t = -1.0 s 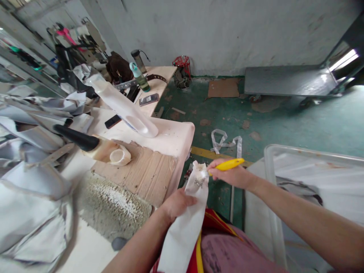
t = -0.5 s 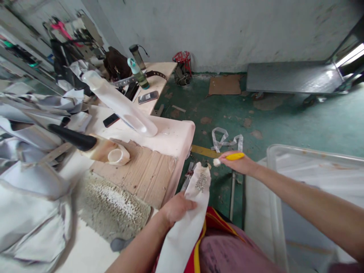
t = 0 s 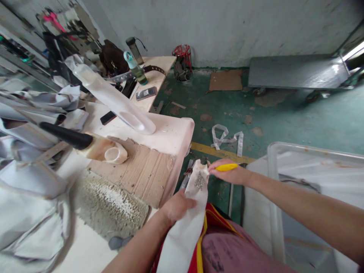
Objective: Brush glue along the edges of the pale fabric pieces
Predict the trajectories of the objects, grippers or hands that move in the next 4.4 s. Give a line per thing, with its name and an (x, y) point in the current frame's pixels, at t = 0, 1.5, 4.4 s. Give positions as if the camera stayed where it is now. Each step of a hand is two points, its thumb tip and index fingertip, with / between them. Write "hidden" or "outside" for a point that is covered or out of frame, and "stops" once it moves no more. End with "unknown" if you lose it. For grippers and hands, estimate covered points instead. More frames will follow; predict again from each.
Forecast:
yellow-handled glue brush: (222, 168) (222, 172) (177, 175)
left hand: (201, 208)/(202, 198) (202, 208)/(204, 199) (173, 209)/(173, 193)
right hand: (214, 172)/(213, 175) (212, 176)/(210, 179) (180, 174)/(187, 173)

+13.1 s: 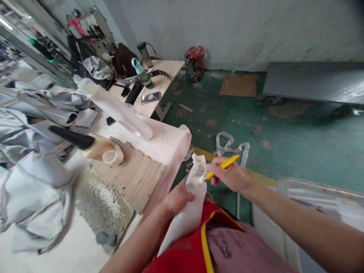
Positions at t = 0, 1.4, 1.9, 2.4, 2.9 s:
yellow-handled glue brush: (221, 166) (227, 165) (231, 163) (227, 167) (233, 160)
white fabric strip with bristly patch: (188, 205) hidden (190, 214) (190, 212) (192, 215)
right hand: (214, 154)/(218, 162) (224, 162)/(226, 165) (218, 163)/(223, 168) (216, 166)/(216, 170) (218, 165)/(222, 170)

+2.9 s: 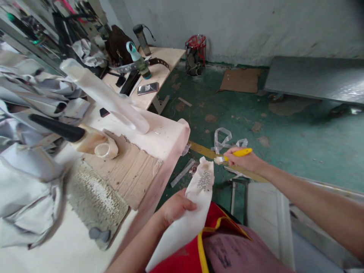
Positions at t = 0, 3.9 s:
yellow-handled glue brush: (234, 155) (226, 150)
white fabric strip with bristly patch: (188, 212) (193, 196)
left hand: (196, 209)/(203, 195) (195, 196)/(195, 184)
right hand: (218, 161)/(221, 166) (215, 152)/(220, 155)

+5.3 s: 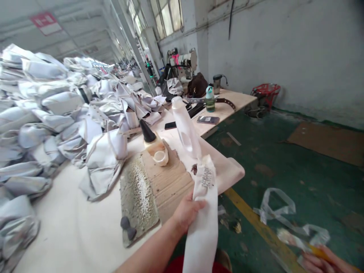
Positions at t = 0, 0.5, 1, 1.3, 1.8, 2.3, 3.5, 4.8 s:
yellow-handled glue brush: hidden hidden (296, 240) (295, 233) (304, 239) (310, 252) (313, 247) outside
white fabric strip with bristly patch: (204, 216) (194, 196) (191, 169) (189, 158) stops
left hand: (208, 206)/(207, 193) (192, 180)/(188, 174) unknown

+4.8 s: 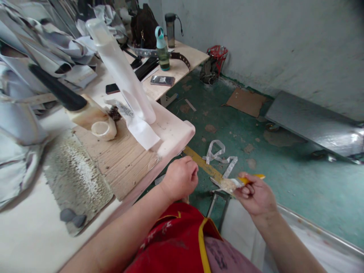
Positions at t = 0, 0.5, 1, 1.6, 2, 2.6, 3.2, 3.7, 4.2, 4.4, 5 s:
yellow-handled glue brush: (243, 180) (229, 176) (229, 178) (233, 179) (231, 180) (238, 180) (241, 182) (240, 188) (252, 181) (231, 169) (167, 169)
left hand: (193, 174)/(196, 177) (208, 181)/(211, 182) (203, 182)/(205, 183) (187, 165)/(190, 166) (205, 182)/(209, 183) (199, 179)/(202, 178) (181, 171)/(184, 174) (195, 181)/(198, 182) (163, 165)/(165, 168) (135, 181)/(142, 178) outside
right hand: (241, 176)/(243, 179) (235, 172)/(241, 178) (227, 173)/(234, 179) (239, 177)/(246, 182) (231, 176)/(238, 183) (232, 172)/(239, 184) (230, 174)/(235, 182) (224, 178)/(228, 184) (240, 173)/(246, 181) (232, 162)/(237, 168) (167, 160)/(173, 170)

